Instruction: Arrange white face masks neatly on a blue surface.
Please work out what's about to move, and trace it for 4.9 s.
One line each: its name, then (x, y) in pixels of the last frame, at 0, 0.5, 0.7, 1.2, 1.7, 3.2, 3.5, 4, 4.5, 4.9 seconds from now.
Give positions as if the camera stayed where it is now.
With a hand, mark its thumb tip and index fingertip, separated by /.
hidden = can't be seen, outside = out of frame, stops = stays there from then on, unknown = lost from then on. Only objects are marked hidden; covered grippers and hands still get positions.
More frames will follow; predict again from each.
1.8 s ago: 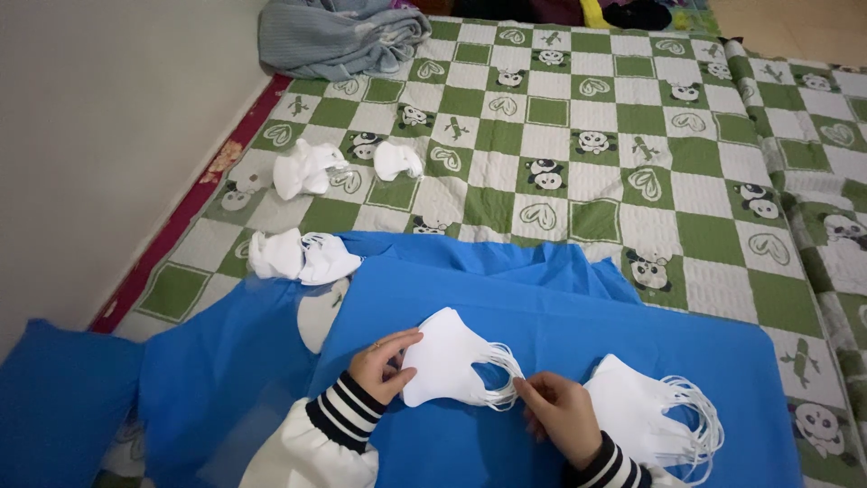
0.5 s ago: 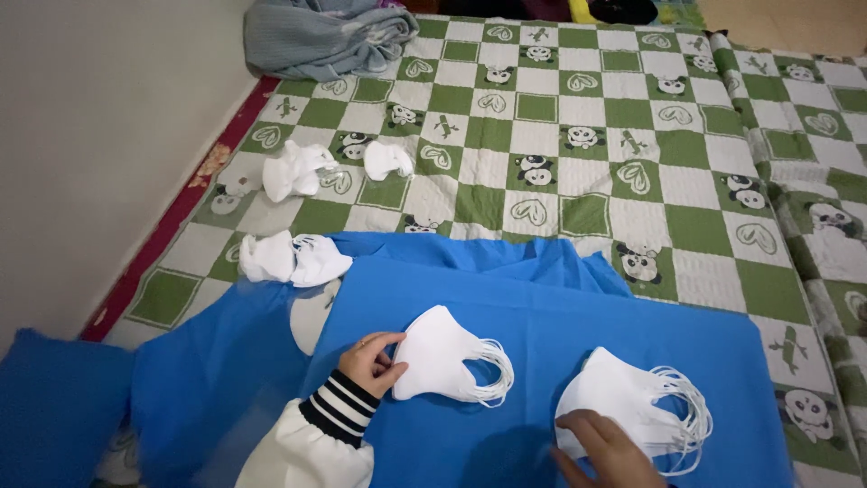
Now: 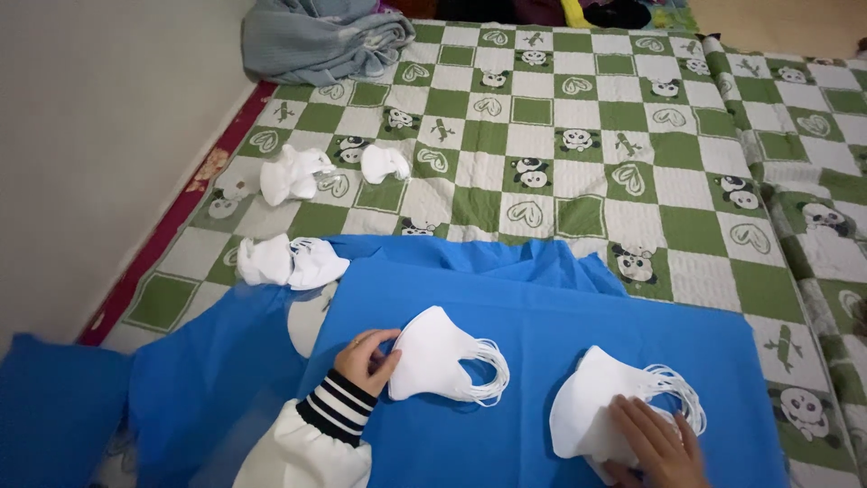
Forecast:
white face mask: (600, 403) (600, 420) (575, 441) (514, 452) (462, 399) (424, 357) stops
left hand: (399, 351)/(397, 333) (430, 384)/(436, 363) (482, 416)/(505, 434) (476, 457)/(496, 432) (431, 391)/(445, 372) (400, 355)/(401, 332) (402, 354)/(401, 329) (401, 354)/(402, 336) stops
right hand: (605, 464)/(613, 400) (628, 478)/(604, 434) outside/(585, 445) outside/(542, 470) (575, 416)/(556, 400) (511, 381)/(509, 368) (511, 381)/(509, 369) (591, 429)/(585, 391) (629, 420)/(651, 367) (631, 411)/(652, 377)

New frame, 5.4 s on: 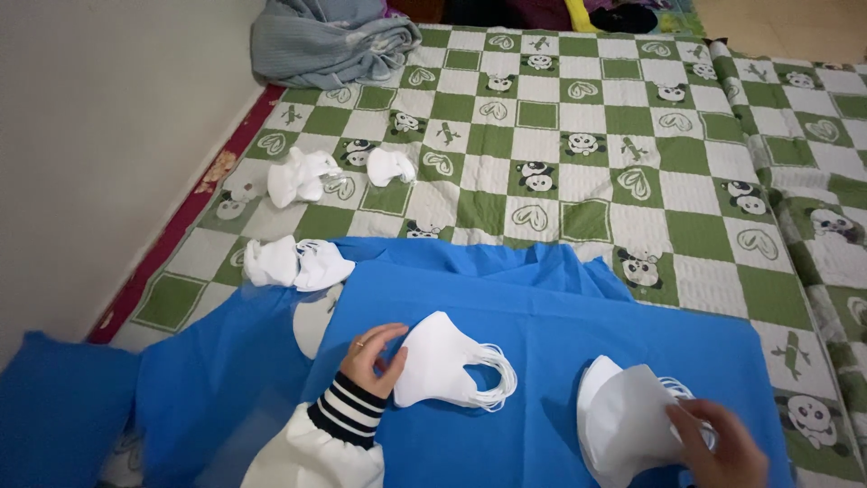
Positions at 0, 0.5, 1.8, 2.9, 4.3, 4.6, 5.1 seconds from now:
white face mask: (631, 422) (623, 447) (454, 381) (436, 362) stops
white face mask: hidden (610, 399) (610, 399) (610, 399) (610, 399) (622, 405) (621, 423)
left hand: (406, 350)/(405, 329) (463, 413)/(474, 402) (418, 370)/(420, 349) (408, 367)/(409, 348) (410, 368)/(411, 344) (409, 367)/(411, 346) (408, 358)/(410, 338)
right hand: (672, 410)/(677, 407) (671, 435)/(678, 432) (537, 406)/(545, 371) (507, 380)/(509, 364) (635, 404)/(645, 375) (653, 395)/(658, 384) (672, 412)/(679, 406)

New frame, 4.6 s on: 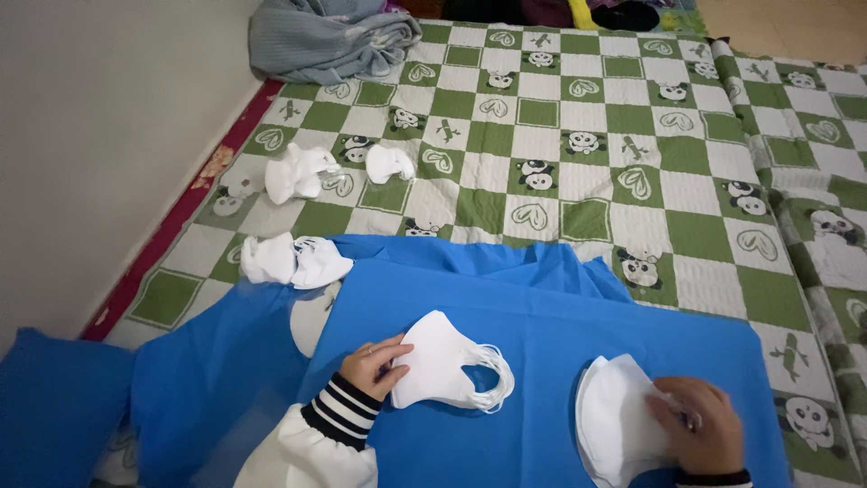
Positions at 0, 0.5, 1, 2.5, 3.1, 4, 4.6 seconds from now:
white face mask: (626, 413) (625, 431) (552, 468) (433, 363) stops
left hand: (406, 367)/(409, 347) (406, 359)/(408, 339) (456, 462)/(473, 406) (408, 368)/(408, 340) (411, 381)/(409, 346) (410, 379)/(412, 338) (413, 360)/(401, 321)
right hand: (653, 398)/(658, 387) (673, 416)/(679, 410) (611, 468)/(607, 463) (518, 396)/(515, 385) (516, 407)/(503, 378) (502, 420)/(498, 383) (662, 425)/(665, 404)

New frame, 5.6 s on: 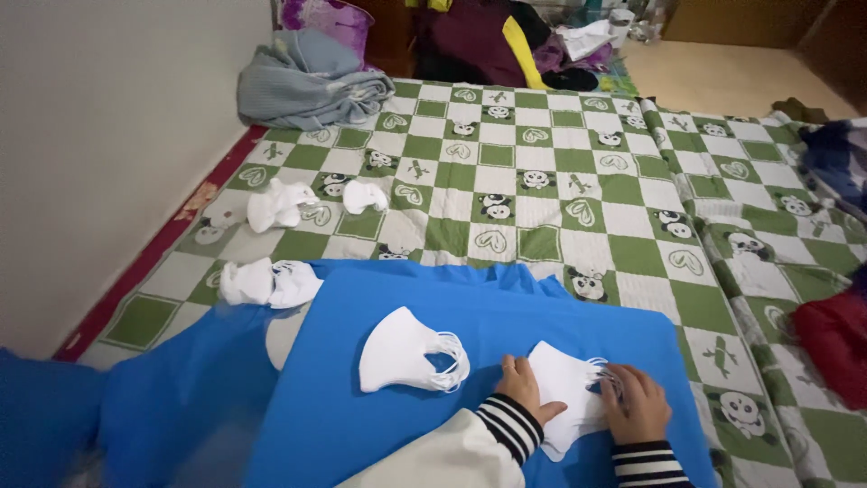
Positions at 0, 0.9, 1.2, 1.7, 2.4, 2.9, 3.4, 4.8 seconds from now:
white face mask: (566, 389) (568, 386) (571, 388) (507, 394) (410, 355) (384, 344) (391, 351) (367, 364)
left hand: (567, 410)/(520, 361) (546, 377)/(538, 357) (543, 372)/(550, 366) (470, 381)/(479, 371) (389, 349)/(378, 332) (363, 357)/(365, 334) (374, 373)/(373, 339) (334, 339)/(321, 320)
right hand: (603, 380)/(607, 364) (603, 382)/(609, 368) (607, 381)/(608, 367) (576, 408)/(557, 390) (492, 361)/(486, 362) (460, 355)/(464, 340) (464, 357)/(464, 346) (480, 360)/(481, 342)

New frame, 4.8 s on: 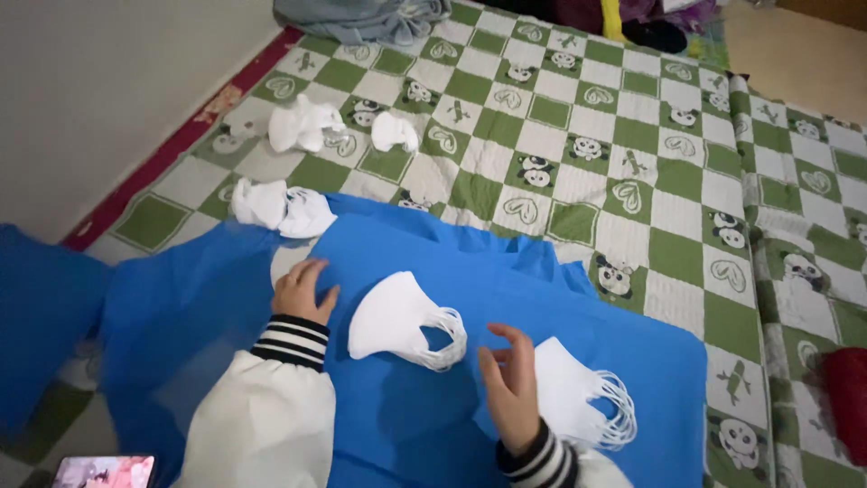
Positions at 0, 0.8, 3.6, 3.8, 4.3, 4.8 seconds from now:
white face mask: (565, 389) (565, 389) (565, 389) (565, 389) (565, 389) (527, 479)
small table covered in blue cloth: (485, 373) (449, 399) (436, 462) stops
left hand: (335, 286)/(325, 263) (275, 305)/(250, 307) (290, 478)/(287, 416) outside (522, 400)/(513, 351) (516, 391)/(519, 368)
right hand: (485, 349)/(490, 329) (672, 477)/(667, 482) unknown

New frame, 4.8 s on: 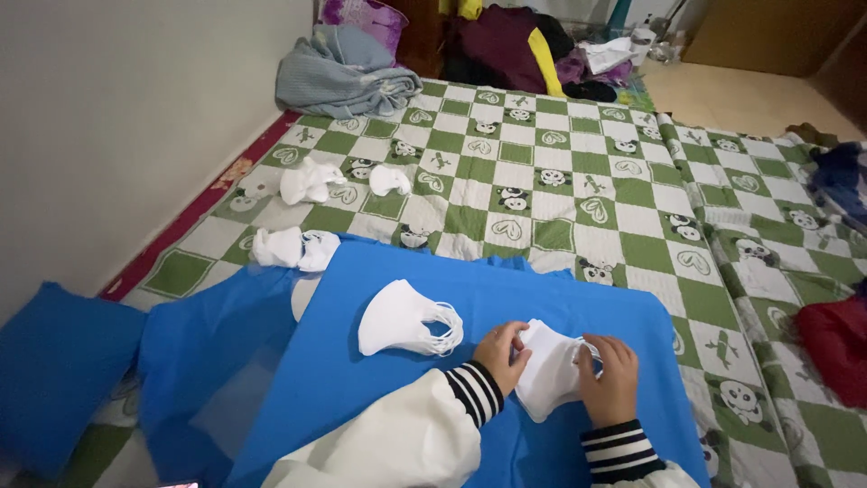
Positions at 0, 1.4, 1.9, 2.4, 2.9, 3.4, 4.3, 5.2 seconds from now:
white face mask: (549, 363) (392, 319) stops
left hand: (529, 350)/(528, 331) (383, 329)/(382, 288) (383, 328)/(382, 290) (377, 326)/(380, 293) (378, 321)/(376, 297) (379, 322)/(376, 300) (381, 317)/(374, 291) (372, 303)/(366, 281)
right hand: (583, 348)/(581, 337) (463, 324)/(466, 320) (463, 329)/(463, 315) (454, 346)/(443, 331) (455, 346)/(444, 333) (456, 347)/(445, 326) (597, 350)/(595, 340) (583, 345)/(584, 346)

